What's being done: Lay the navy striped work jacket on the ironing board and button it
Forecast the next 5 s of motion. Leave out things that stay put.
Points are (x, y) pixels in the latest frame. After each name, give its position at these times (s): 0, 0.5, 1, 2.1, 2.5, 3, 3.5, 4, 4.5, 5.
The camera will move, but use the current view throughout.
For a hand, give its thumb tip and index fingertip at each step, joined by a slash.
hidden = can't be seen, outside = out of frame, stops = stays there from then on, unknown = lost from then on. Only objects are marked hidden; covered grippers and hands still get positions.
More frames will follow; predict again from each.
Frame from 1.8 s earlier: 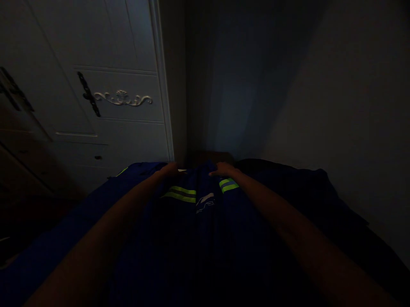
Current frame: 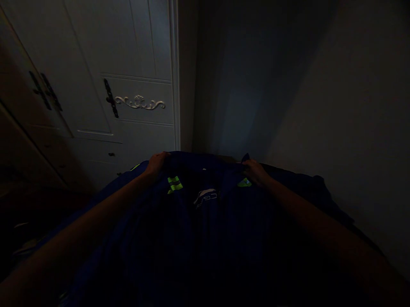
navy work jacket with reflective stripes: (204, 239) (199, 245) (198, 242) (198, 244) (201, 242) (198, 242) (204, 228) (204, 227) (206, 228) (203, 238)
right hand: (241, 162)/(239, 162) (236, 180)/(233, 172) (217, 166)/(216, 167) unknown

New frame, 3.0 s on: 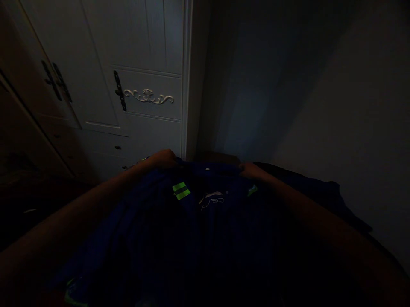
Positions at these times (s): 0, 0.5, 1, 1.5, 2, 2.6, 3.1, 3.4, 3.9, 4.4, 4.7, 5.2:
navy work jacket with reflective stripes: (204, 239) (209, 226) (209, 224) (210, 225) (209, 235) (201, 235) (205, 236) (206, 239) (206, 266) (205, 277) (205, 269) (205, 269)
left hand: (181, 169)/(171, 169) (202, 146)/(200, 150) (204, 166)/(205, 161) (205, 181)/(202, 182) (208, 185)/(211, 183) outside outside outside outside outside outside outside
right hand: (242, 175)/(239, 174) (224, 162)/(226, 161) (222, 161)/(222, 159) (228, 177)/(224, 172) (220, 184)/(220, 171) outside/(213, 300) outside outside outside outside outside outside

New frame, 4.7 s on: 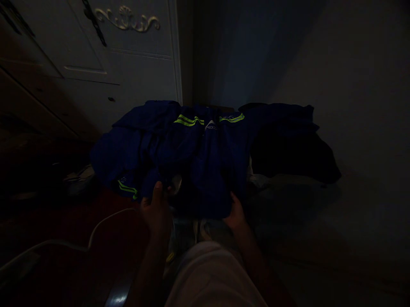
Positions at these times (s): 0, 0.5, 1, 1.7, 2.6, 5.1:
left hand: (161, 183)/(159, 186) (151, 182)/(149, 183) (221, 199)/(219, 203) (216, 199)/(210, 205) (211, 199)/(209, 208) (220, 212)/(226, 212)
right hand: (227, 190)/(218, 192) (232, 193)/(243, 185) (224, 198)/(227, 195) (235, 192)/(235, 196) unknown

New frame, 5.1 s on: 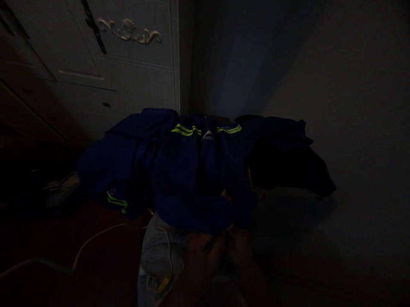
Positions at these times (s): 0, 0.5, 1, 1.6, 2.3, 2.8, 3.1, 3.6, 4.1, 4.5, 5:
navy work jacket with reflective stripes: (202, 175) (199, 173) (200, 173) (203, 168) (203, 167) (206, 166) (208, 166) (207, 166) (207, 162) stops
left hand: (221, 230)/(227, 229) (201, 212)/(197, 237) (197, 166)/(196, 159) (194, 140)/(192, 144) (202, 134)/(196, 134) (201, 132)/(200, 133) (206, 118)/(204, 122) (211, 120)/(205, 120) (208, 121)/(206, 121) (203, 123)/(204, 120) (209, 130)/(206, 129)
right hand: (225, 222)/(221, 220) (207, 217)/(206, 226) (207, 249)/(204, 245) (213, 130)/(216, 128) (219, 120)/(220, 121) (230, 117)/(233, 118) (230, 118)/(233, 118) (223, 123)/(224, 124) (219, 120)/(222, 120) (218, 115)/(217, 108) (216, 125)/(211, 123)

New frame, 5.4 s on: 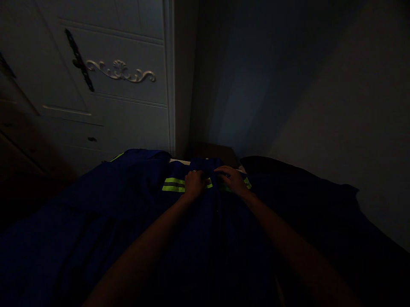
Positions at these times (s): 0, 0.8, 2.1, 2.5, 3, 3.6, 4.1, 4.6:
navy work jacket with reflective stripes: (210, 237) (211, 237) (211, 238) (210, 238) (207, 242) (203, 250) (200, 237) (198, 244)
left hand: (207, 180)/(206, 176) (212, 169)/(209, 164) (215, 173)/(210, 171) (206, 166)/(207, 171) (196, 174)/(194, 176) (152, 172)/(150, 163) (132, 131)/(117, 137) (153, 149)/(151, 145)
right hand: (219, 175)/(214, 173) (219, 174)/(217, 178) (220, 174)/(214, 174) (215, 172)/(216, 162) (220, 180)/(223, 175) (245, 179)/(250, 171) (265, 150)/(265, 150) (243, 163)/(244, 160)

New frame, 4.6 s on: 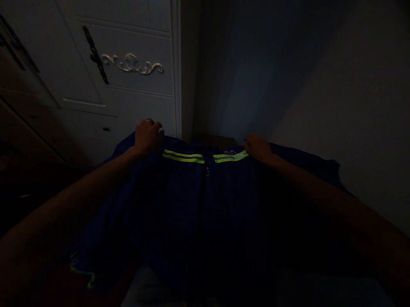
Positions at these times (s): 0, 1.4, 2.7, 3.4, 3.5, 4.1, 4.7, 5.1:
navy work jacket with reflective stripes: (204, 209) (201, 224) (201, 219) (203, 215) (202, 214) (202, 219) (202, 216) (201, 209)
left hand: (165, 132)/(162, 129) (187, 195)/(187, 191) (211, 235)/(203, 198) (215, 216)/(204, 195) (215, 215)/(204, 196) (222, 234)/(218, 210) (206, 203)/(208, 195) (206, 191)/(205, 185)
right hand: (242, 145)/(243, 143) (191, 220)/(193, 212) (226, 255)/(229, 246) (235, 272)/(234, 274) (234, 271)/(232, 273) (219, 293)/(216, 290) (210, 215)/(215, 205) (214, 183)/(215, 185)

